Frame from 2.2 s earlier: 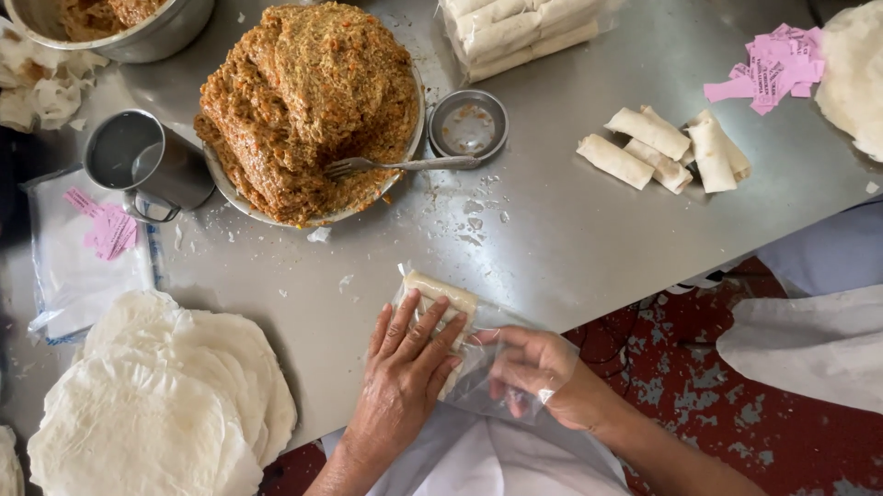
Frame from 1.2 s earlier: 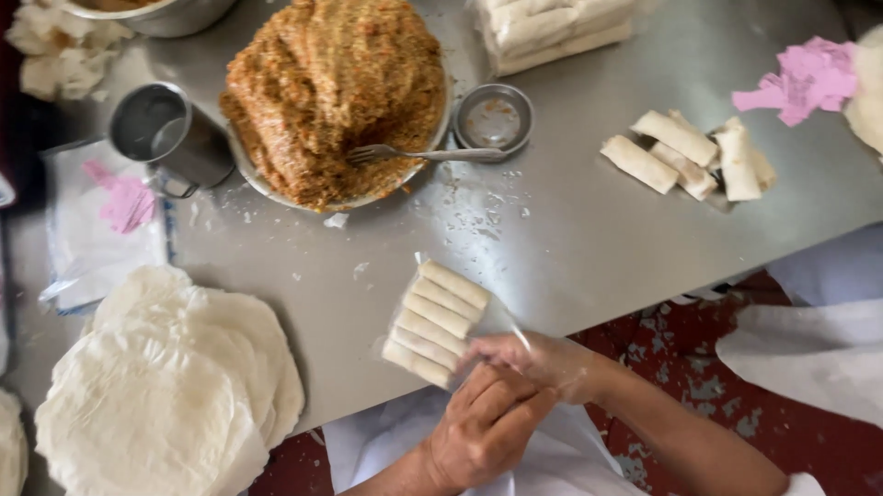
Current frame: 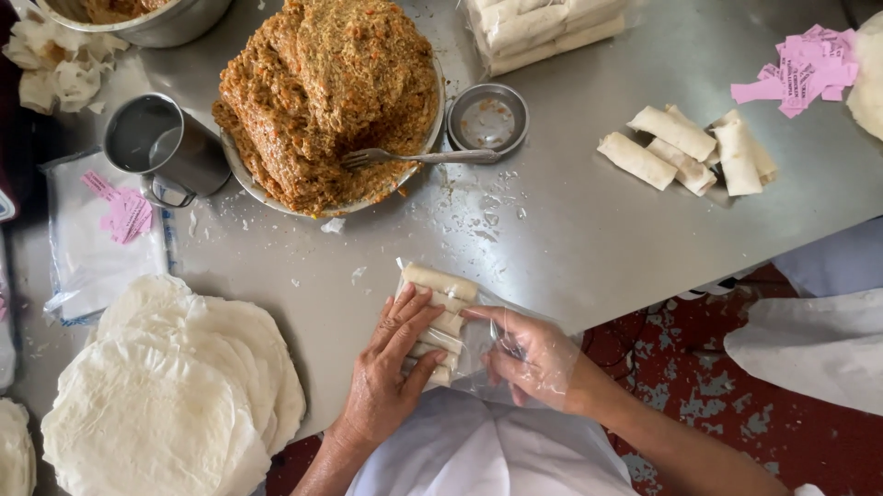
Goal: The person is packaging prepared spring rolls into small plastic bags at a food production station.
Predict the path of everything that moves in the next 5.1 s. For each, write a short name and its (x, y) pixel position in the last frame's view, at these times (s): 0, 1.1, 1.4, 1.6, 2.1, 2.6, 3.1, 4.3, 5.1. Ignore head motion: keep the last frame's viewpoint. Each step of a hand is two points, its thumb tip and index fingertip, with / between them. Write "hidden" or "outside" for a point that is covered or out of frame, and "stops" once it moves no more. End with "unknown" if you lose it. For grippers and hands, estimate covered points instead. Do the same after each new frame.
clear plastic bag of spring rolls: (450, 331) (444, 330) (441, 327) (440, 326) (441, 337) (425, 313) (413, 314) stops
spring roll with exposed filling: (439, 320) (427, 317) (426, 317) (424, 315) (424, 324) (453, 326) (565, 319) (571, 288) (598, 258)
left hand: (442, 349)/(440, 308) (407, 352)/(387, 305) (377, 352)/(369, 322) (381, 357)/(379, 333) (398, 423)/(402, 409) (392, 329)/(401, 307) (352, 389)/(295, 344) (579, 335)/(568, 291) (576, 277)/(582, 246)
right hand: (489, 360)/(462, 311) (489, 347)/(480, 329) (471, 330)/(457, 312) (471, 329)/(454, 314) (459, 333)/(453, 324) (503, 339)/(495, 331) (611, 318)/(608, 315) (591, 268)/(583, 265) (598, 288)/(600, 263)

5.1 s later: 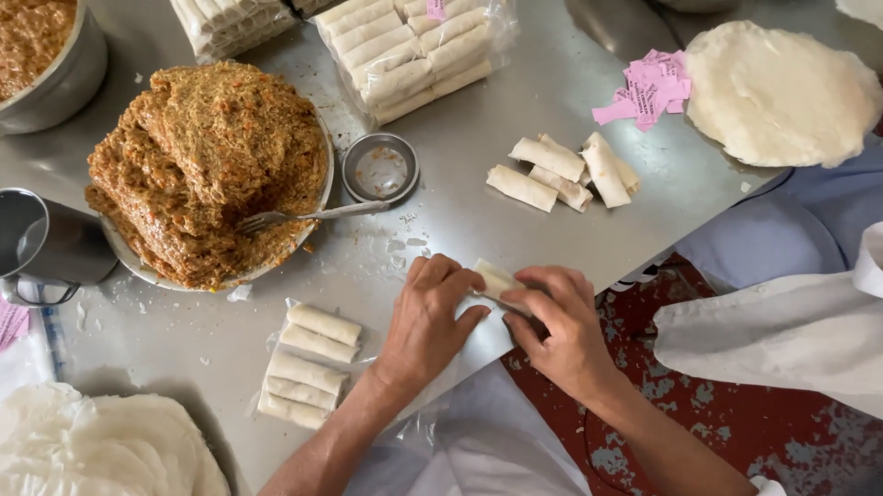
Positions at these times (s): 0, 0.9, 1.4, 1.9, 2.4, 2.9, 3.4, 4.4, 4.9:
clear plastic bag of spring rolls: (331, 372) (331, 372) (331, 372) (331, 372) (331, 372) (331, 372) (331, 372) (312, 377) (313, 376)
spring roll with exposed filling: (499, 285) (478, 235) (494, 215) stops
smooth spring roll: (521, 187) (521, 187) (516, 184) (508, 182) (533, 213) (482, 310) (406, 167) (420, 407) (441, 388)
left hand: (484, 306)/(484, 276) (451, 293)/(435, 255) (398, 348)/(392, 332) (363, 379)/(360, 367) (319, 442)/(307, 438) (424, 420)/(430, 424) (405, 437)/(423, 440) (390, 441)/(405, 437) (397, 441)/(411, 437)
right hand: (508, 312)/(503, 289) (495, 250)/(489, 235) (533, 195)/(524, 175) (515, 191)/(501, 151) (524, 220)/(511, 170) (497, 313)/(496, 286) (415, 164)/(406, 146) (446, 434)/(444, 404) (461, 420)/(465, 392)

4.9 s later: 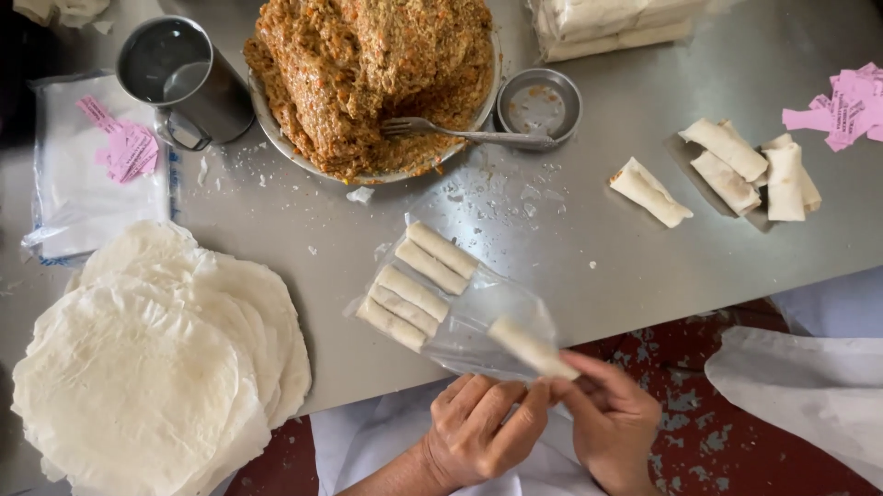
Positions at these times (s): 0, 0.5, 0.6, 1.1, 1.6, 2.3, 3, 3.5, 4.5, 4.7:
smooth spring roll: (533, 350) (504, 328) (486, 326) (470, 308) (460, 296) (437, 284) (431, 286) (423, 290) (433, 302) hidden
left hand: (531, 385)/(543, 385) (525, 382)/(545, 386) (525, 384)/(545, 387) (534, 393)/(540, 394) (382, 269)/(376, 241) (400, 279)/(401, 251) (420, 297)/(410, 261) (387, 287)/(386, 257) (412, 300)/(415, 266) (451, 343)/(436, 273)
right hand: (551, 387)/(563, 361) (522, 370)/(526, 340) (510, 362)/(512, 332) (494, 342)/(492, 309) (485, 326)/(486, 299) (477, 317)/(480, 279) (465, 322)/(462, 287) (457, 329)/(441, 291) (445, 328)/(424, 284) (484, 351)/(465, 308)

